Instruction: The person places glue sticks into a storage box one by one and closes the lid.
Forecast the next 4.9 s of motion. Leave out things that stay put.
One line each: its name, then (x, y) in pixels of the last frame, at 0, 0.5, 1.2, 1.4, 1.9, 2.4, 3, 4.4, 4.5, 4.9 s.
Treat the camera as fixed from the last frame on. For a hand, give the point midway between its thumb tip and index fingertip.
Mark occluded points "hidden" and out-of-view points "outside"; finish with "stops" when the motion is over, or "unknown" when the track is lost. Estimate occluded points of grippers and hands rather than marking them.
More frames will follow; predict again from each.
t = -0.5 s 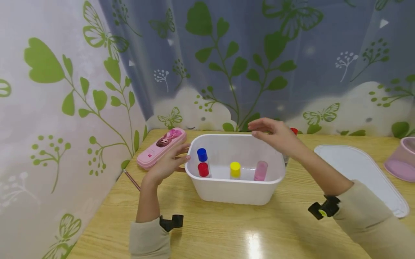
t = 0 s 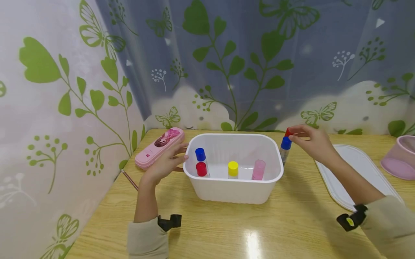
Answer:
blue-capped glue stick: (284, 151) (285, 150) (289, 141) (292, 133) (290, 117) (263, 120) (240, 131) (229, 156) (229, 156) (229, 159)
right hand: (284, 133) (283, 138) (287, 127) (292, 118) (290, 100) (263, 102) (238, 116) (226, 145) (226, 146) (225, 149)

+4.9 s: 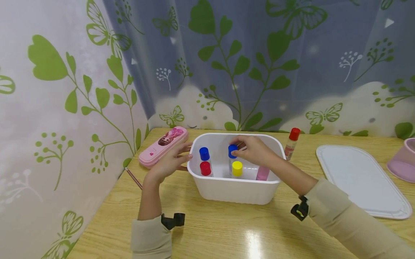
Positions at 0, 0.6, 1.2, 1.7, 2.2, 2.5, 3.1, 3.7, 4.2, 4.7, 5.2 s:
red-capped glue stick: (291, 144) (291, 144) (291, 144) (291, 144) (291, 144) (291, 143) (299, 131) (307, 114) (286, 116) (267, 129) (263, 140)
right hand: (229, 149) (229, 148) (239, 138) (281, 120) (291, 128) (290, 130) (299, 117) (307, 99) (287, 99) (266, 113) (260, 126)

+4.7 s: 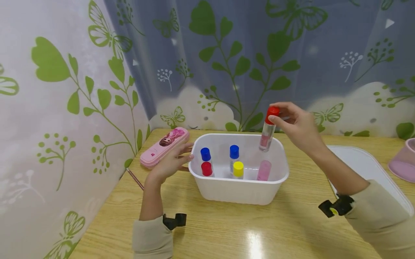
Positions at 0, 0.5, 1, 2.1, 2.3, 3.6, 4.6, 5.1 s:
red-capped glue stick: (268, 129) (264, 141) (261, 150) (260, 157) stops
right hand: (267, 113) (261, 127) (258, 138) (257, 146) (258, 147) (264, 139) unknown

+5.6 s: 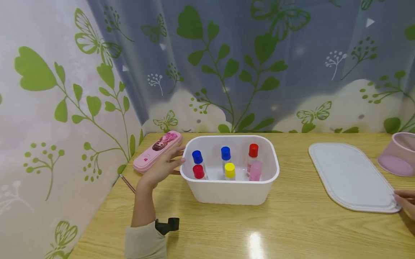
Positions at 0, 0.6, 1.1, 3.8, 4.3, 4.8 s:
white storage box lid: (352, 177) (352, 177) (353, 177) (357, 170) (354, 165) (350, 148)

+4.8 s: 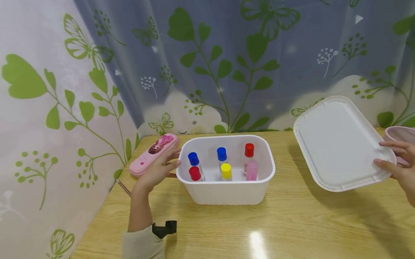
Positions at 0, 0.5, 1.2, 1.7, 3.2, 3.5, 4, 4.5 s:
white storage box lid: (344, 144) (325, 120) (282, 118) (255, 130) (233, 146) (230, 148) (226, 154) (225, 156)
left hand: (183, 153) (184, 154) (191, 131) (204, 130) (192, 157) (189, 164) (190, 172) (188, 178)
right hand: (370, 151) (351, 129) (313, 130) (287, 144) (267, 132) (265, 132) (262, 137) (259, 141)

